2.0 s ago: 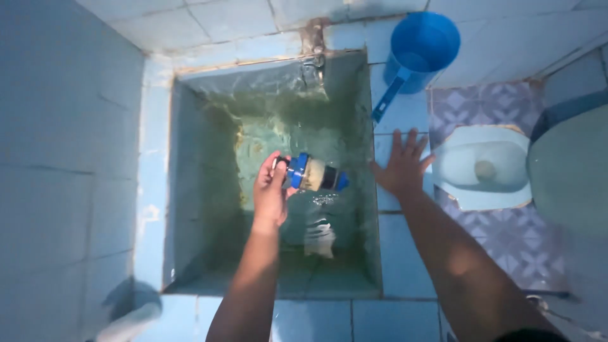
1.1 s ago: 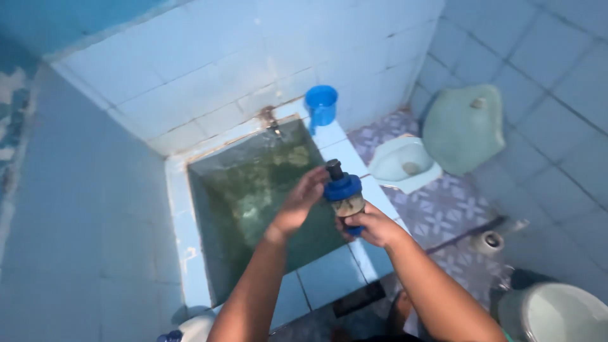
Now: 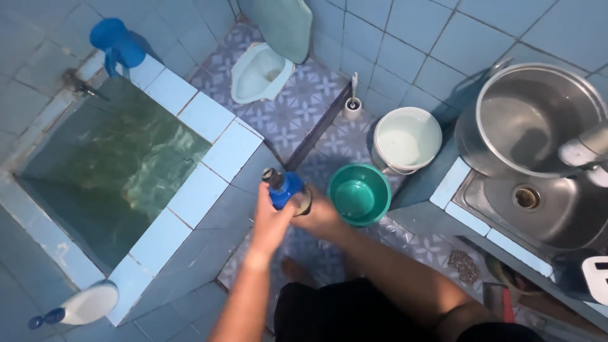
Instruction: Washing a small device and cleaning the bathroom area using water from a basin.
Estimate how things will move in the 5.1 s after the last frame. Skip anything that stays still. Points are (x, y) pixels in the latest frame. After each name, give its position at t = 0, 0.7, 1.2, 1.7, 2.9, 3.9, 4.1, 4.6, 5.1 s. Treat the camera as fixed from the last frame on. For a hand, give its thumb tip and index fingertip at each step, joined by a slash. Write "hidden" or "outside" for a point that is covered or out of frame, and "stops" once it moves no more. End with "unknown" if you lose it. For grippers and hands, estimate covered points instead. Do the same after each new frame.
blue filter cap with metal connector: (283, 188) (221, 200) (200, 238) (210, 249) (163, 249) (156, 246) stops
clear filter housing with blue tip: (301, 200) (275, 203) (261, 207) (228, 197) (247, 165) (255, 152) (267, 146) (274, 142) (267, 154)
dirty beige filter sponge: (300, 200) (268, 203) (253, 212) (223, 201) (240, 162) (254, 150) (254, 144) (201, 141) (188, 197)
left hand: (296, 195)/(282, 178) (237, 199)/(240, 192) (204, 225)/(208, 222) (201, 238)/(227, 240) (181, 243)/(153, 253) (239, 156)/(233, 154) (246, 154)/(243, 148) (189, 148)/(192, 145) (180, 196)/(181, 191)
right hand: (293, 208)/(302, 186) (272, 220)/(281, 196) (263, 219)/(264, 190) (244, 185)/(233, 178) (240, 183)/(246, 156) (256, 163)/(254, 138) (267, 155)/(267, 130) (273, 157)/(275, 134) (269, 168)/(267, 138)

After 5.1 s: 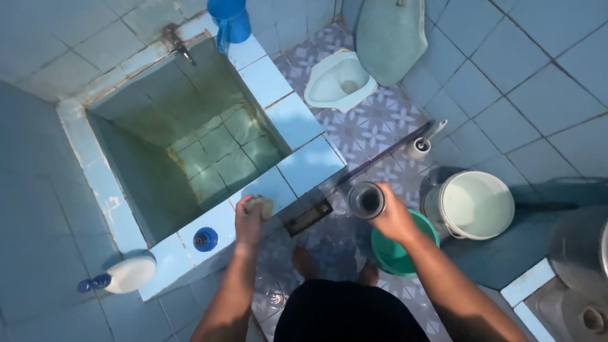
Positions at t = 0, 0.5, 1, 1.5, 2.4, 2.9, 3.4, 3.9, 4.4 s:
clear filter housing with blue tip: (367, 200) (378, 232) (424, 273) outside outside (558, 336) (489, 323) (430, 253) (421, 282)
left hand: (253, 203)/(254, 196) (269, 212)/(265, 196) (430, 296)/(448, 263) outside (592, 332)/outside (579, 307)/(561, 323) (486, 288)/(499, 291) (380, 207)/(401, 213) (317, 240)/(315, 233)
right hand: (363, 216)/(373, 186) (363, 244)/(383, 222) (404, 290)/(422, 264) outside outside outside outside/(520, 309) (455, 280)/(442, 240) (440, 293)/(433, 265)

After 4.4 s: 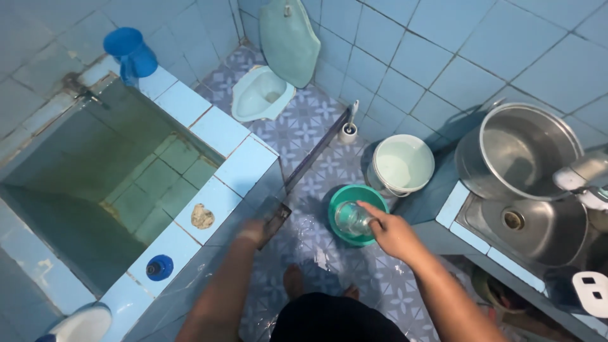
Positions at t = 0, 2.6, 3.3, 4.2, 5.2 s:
clear filter housing with blue tip: (353, 219) (386, 231) (372, 230) (366, 209) (377, 208)
right hand: (370, 222)/(358, 201) (401, 241)/(398, 218) (389, 243)/(384, 217) (392, 225)/(382, 196) (406, 202)/(390, 185)

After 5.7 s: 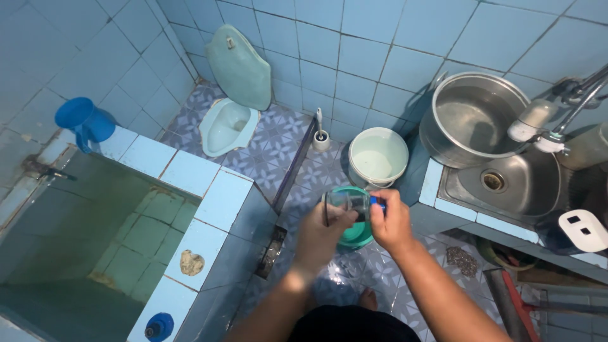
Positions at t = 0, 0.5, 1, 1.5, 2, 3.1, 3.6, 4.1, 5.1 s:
clear filter housing with blue tip: (349, 208) (348, 212) (349, 219) (370, 220) (399, 241) (454, 198) (453, 196) (458, 194) hidden
left hand: (352, 214)/(345, 216) (352, 220)/(345, 223) (359, 242)/(347, 225) (387, 238)/(373, 227) (423, 264)/(414, 250) (322, 308)/(316, 300) (336, 288)/(331, 280) (331, 282)/(327, 275) (204, 244)/(195, 237)
right hand: (374, 202)/(376, 193) (370, 212)/(374, 201) (379, 213)/(369, 222) (402, 215)/(387, 224) (410, 245)/(399, 260) (460, 206)/(470, 206) (451, 205)/(469, 202) (457, 199)/(472, 203) (326, 206)/(326, 211)

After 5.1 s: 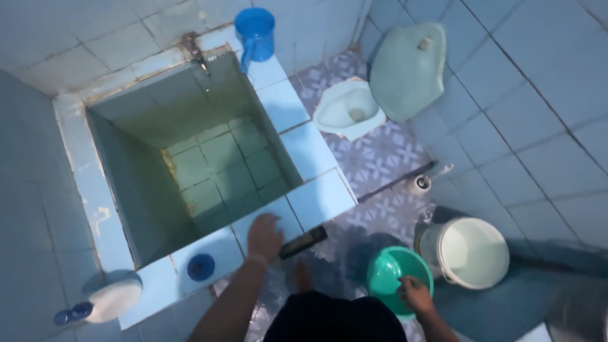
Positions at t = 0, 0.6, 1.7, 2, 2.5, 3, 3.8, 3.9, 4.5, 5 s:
blue plastic water dipper: (255, 34) (255, 34) (440, 200) (448, 280) (467, 272) (480, 254) (493, 262) (502, 262) (407, 208) (326, 201)
left hand: (282, 231)/(278, 218) (320, 189)/(318, 174) (324, 188)/(321, 174) (335, 182)/(326, 170) (344, 185)/(331, 163) (349, 183)/(336, 160) (345, 184)/(333, 161) (346, 184)/(332, 162) (343, 195)/(334, 172) (267, 244)/(262, 228)
right hand: (402, 277)/(397, 278) (292, 106)/(291, 108) (440, 226)/(440, 232) (434, 298)/(430, 302) (450, 296)/(456, 299) (456, 258)/(460, 259) (481, 279)/(480, 280) (490, 283)/(486, 285) (421, 256)/(413, 253) (357, 235)/(352, 234)

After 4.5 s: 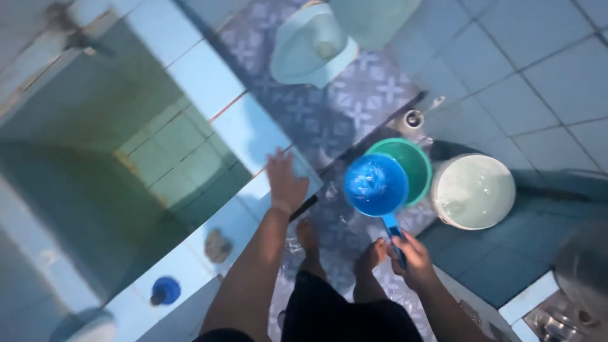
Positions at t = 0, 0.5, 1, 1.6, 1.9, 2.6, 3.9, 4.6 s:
dirty beige filter sponge: (218, 246) (207, 249) (237, 229) (282, 199) (275, 203) (276, 205) hidden hidden
blue plastic water dipper: (376, 185) (275, 199) stops
left hand: (302, 178)/(287, 153) (226, 253)/(216, 238) (297, 190)/(294, 176) (271, 193)/(259, 185) (302, 223)/(302, 222) (262, 246)/(254, 230) stops
right hand: (399, 236)/(391, 231) (320, 229)/(318, 224) (386, 226)/(383, 229) (394, 233)/(393, 238) (307, 211)/(300, 206) (284, 202)/(282, 195) (290, 205)/(293, 199) (285, 209)/(287, 200)

